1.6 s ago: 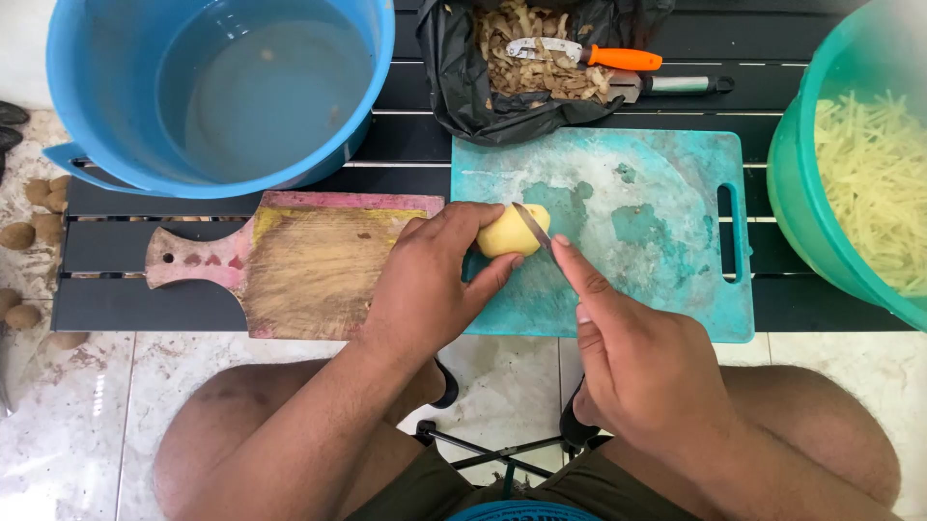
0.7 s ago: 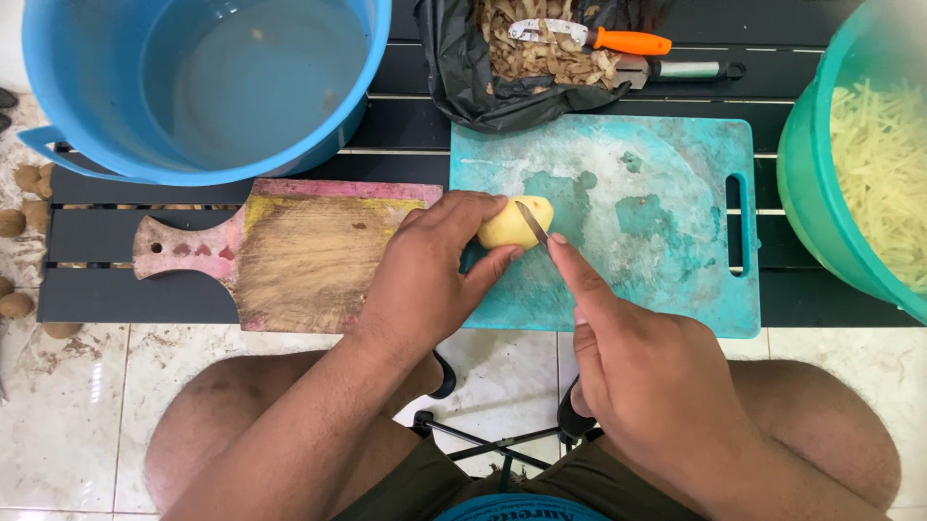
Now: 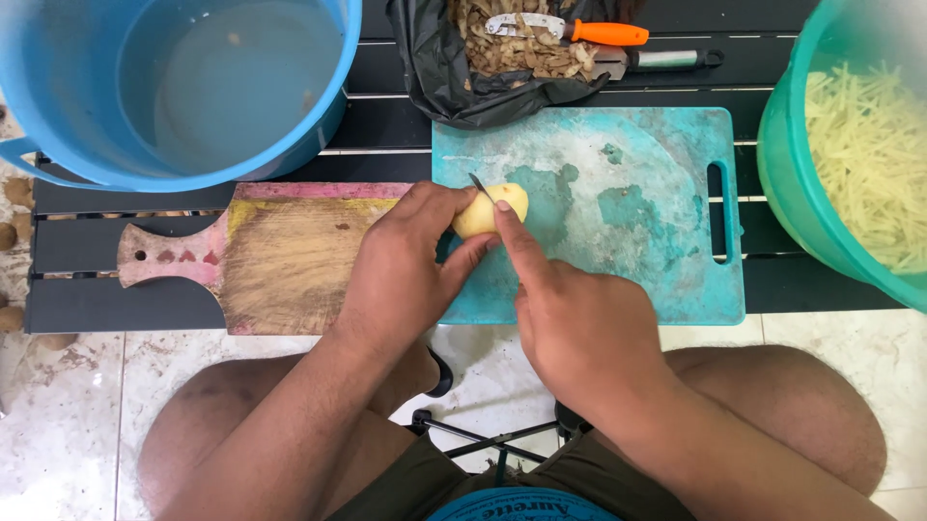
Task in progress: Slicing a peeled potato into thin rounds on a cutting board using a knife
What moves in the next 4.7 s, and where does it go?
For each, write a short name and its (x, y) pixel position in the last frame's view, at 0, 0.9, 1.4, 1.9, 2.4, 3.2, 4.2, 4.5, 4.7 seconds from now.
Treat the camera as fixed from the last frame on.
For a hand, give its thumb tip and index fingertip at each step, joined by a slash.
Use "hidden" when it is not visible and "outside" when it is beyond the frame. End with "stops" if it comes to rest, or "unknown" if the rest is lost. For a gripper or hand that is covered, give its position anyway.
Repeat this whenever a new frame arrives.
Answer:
orange-handled knife: (492, 203) (513, 232) (522, 245) (513, 241) (505, 230) (514, 259) (650, 198) (656, 194) (668, 190)
peeled potato: (491, 211) (495, 213) (499, 219) (499, 213) (498, 213) (554, 222) stops
peeled potato half: hidden hidden hidden hidden hidden (482, 209) (236, 95) (248, 133) (248, 133)
left hand: (492, 238)/(477, 197) (494, 239)/(482, 202) (495, 246)/(489, 205) (490, 242)/(485, 197) (493, 239)/(479, 192) (492, 235)/(477, 184) (246, 120)/(227, 75) (238, 105)/(222, 55) (312, 72)/(316, 15)
right hand: (528, 293)/(505, 211) (553, 321)/(526, 245) (548, 339)/(537, 263) (526, 319)/(524, 259) (527, 318)/(512, 247) (528, 348)/(524, 276) (677, 269)/(660, 188) (685, 267)/(669, 185) (689, 261)/(684, 175)

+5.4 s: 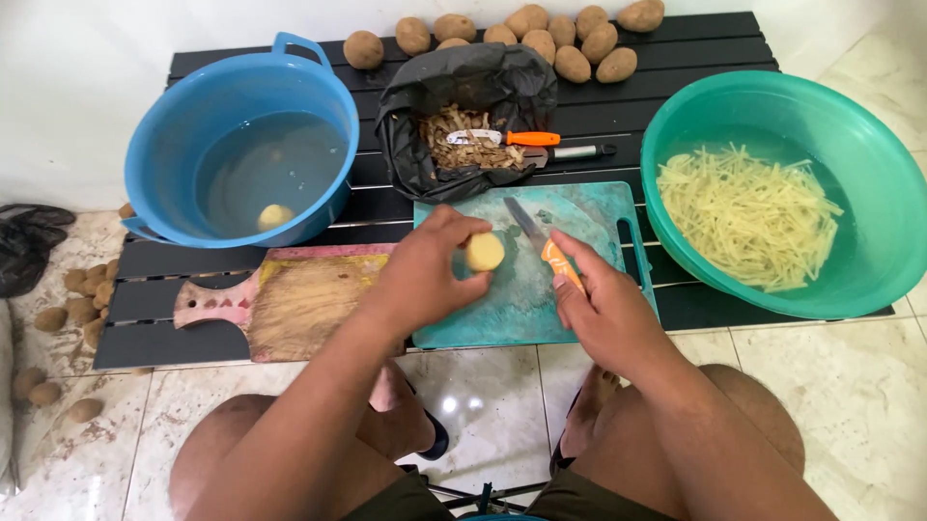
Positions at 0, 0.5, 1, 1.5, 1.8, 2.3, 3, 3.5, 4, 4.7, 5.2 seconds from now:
orange-handled knife: (543, 243) (524, 279) (514, 279) (513, 258) (500, 270) (496, 274) (500, 274) (494, 274) (490, 265) stops
peeled potato: (484, 252) (484, 246) (481, 232) (481, 242) stops
left hand: (487, 282)/(490, 232) (480, 264)/(487, 236) (476, 245)/(471, 217) (479, 259)/(468, 230) stops
right hand: (562, 279)/(548, 233) (543, 319)/(533, 278) (536, 326)/(522, 272) (542, 321)/(527, 257) (531, 333)/(512, 273) (525, 336)/(508, 282) (526, 337)/(513, 282) (516, 343)/(505, 282) (509, 336)/(500, 272) stops

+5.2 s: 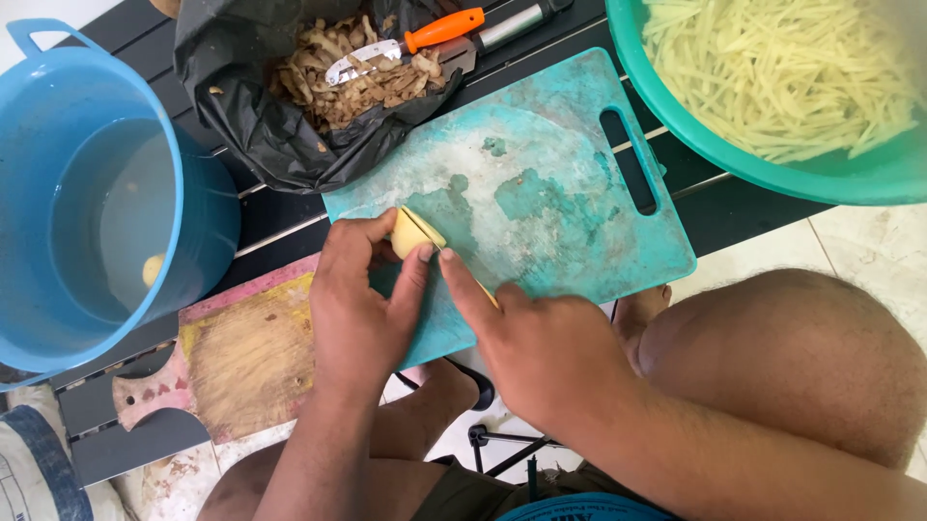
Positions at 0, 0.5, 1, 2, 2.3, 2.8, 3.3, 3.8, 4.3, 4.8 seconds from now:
orange-handled knife: (437, 249) (439, 248) (445, 249) (449, 257) (458, 246) (492, 270) (464, 267) (462, 254) (448, 262) (446, 268)
round potato slice: hidden hidden (429, 221) (421, 218) (434, 204) (455, 223) (442, 235) (462, 211) stops
right hand: (493, 332)/(451, 260) (502, 327)/(446, 256) (490, 321)/(462, 250) (502, 329)/(464, 265) (512, 319)/(477, 245) (528, 297)/(488, 255) (535, 335)/(480, 276) (532, 335)/(480, 257) (515, 329)/(462, 272) (507, 336)/(461, 277)

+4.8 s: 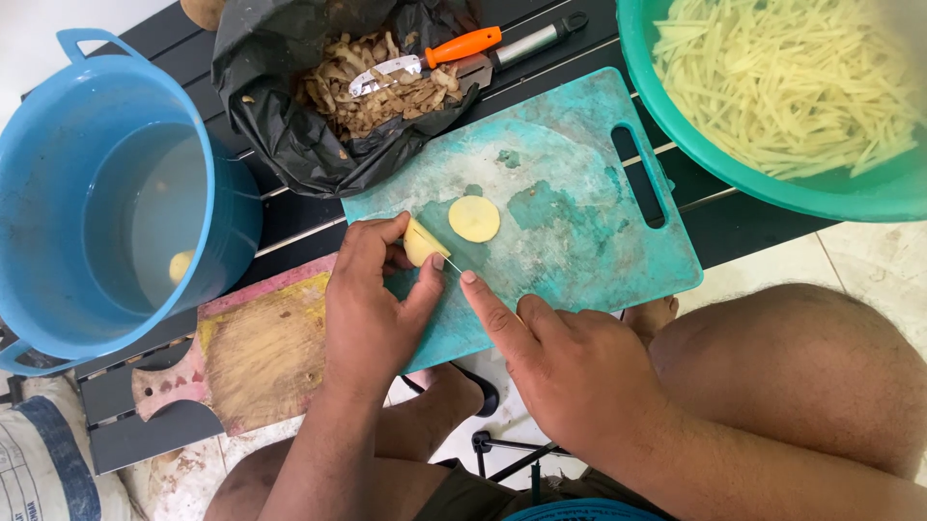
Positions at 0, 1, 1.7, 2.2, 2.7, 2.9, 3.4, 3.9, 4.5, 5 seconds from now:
orange-handled knife: (458, 271) (448, 267) (430, 244) (447, 260) (433, 246) (437, 251) (449, 262) (460, 276) (452, 268) (440, 257)
right hand: (514, 338)/(472, 280) (510, 347)/(463, 278) (477, 317)/(438, 251) (506, 340)/(461, 268) (482, 318)/(441, 256) (488, 328)/(445, 259) (502, 345)/(462, 275) (507, 344)/(473, 286) (518, 340)/(463, 281) (517, 327)/(439, 263)

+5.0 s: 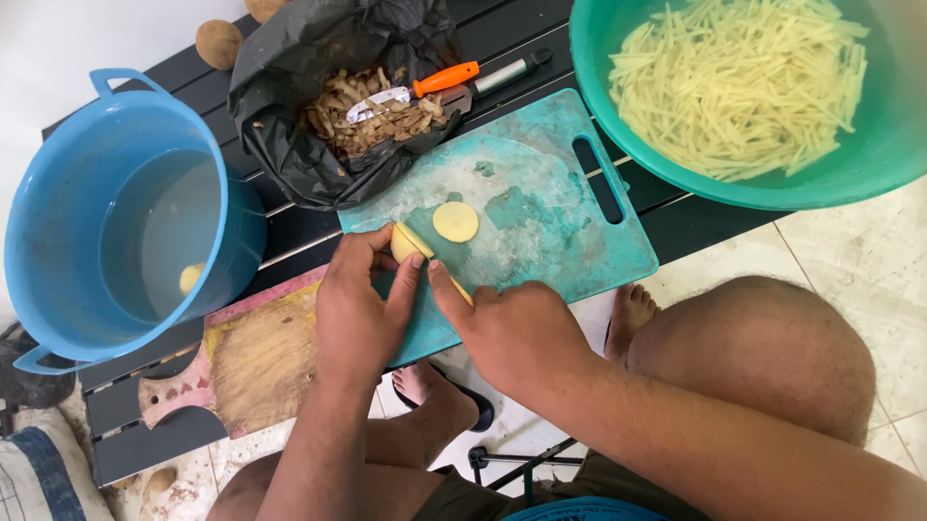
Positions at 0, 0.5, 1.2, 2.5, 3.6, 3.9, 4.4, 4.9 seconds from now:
orange-handled knife: (429, 259) (454, 270) (438, 272) (432, 273) (417, 260) (416, 257) (419, 256) (434, 276)
right hand: (501, 323)/(428, 263) (490, 320)/(473, 273) (488, 329)/(452, 280) (479, 347)/(445, 285) (463, 326)/(423, 263) (462, 323)/(420, 261) (463, 322)/(424, 261) (482, 347)/(445, 286)

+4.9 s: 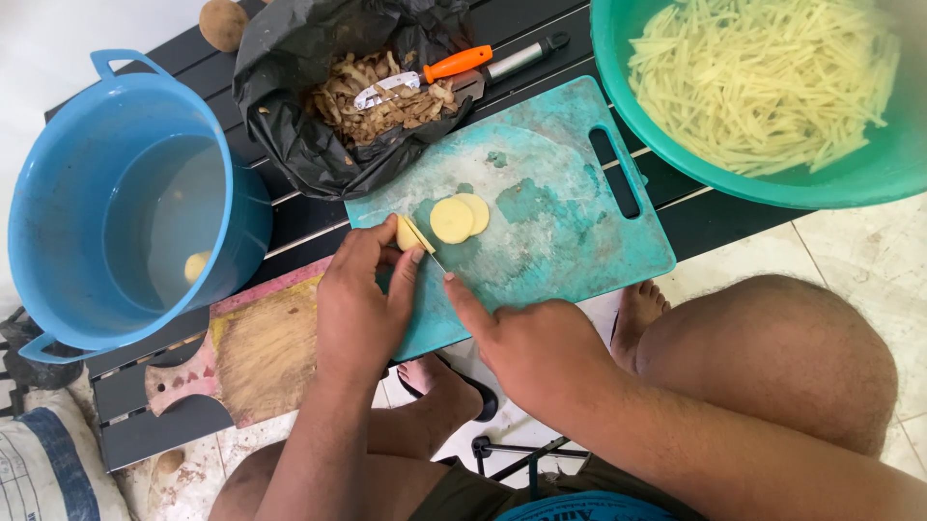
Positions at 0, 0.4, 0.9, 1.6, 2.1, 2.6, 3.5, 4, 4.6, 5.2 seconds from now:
orange-handled knife: (442, 269) (447, 251) (445, 262) (439, 262) (430, 257) (421, 243) (425, 250) (436, 262) (440, 265) (449, 271)
round potato slice: hidden (429, 214) (440, 235) stops
left hand: (414, 252)/(398, 221) (420, 259)/(403, 222) (421, 255)/(403, 224) (419, 255)/(403, 223) (415, 255)/(400, 223) (412, 253)/(402, 223) (416, 252)/(400, 224) (413, 256)/(401, 227) (422, 272)/(410, 229) (416, 270)/(402, 227)
right hand: (489, 341)/(453, 279) (482, 316)/(462, 260) (496, 330)/(458, 273) (481, 336)/(450, 275) (466, 339)/(443, 268) (463, 312)/(430, 250) (474, 320)/(433, 257) (479, 334)/(449, 270) (484, 327)/(455, 273) (497, 333)/(467, 278)

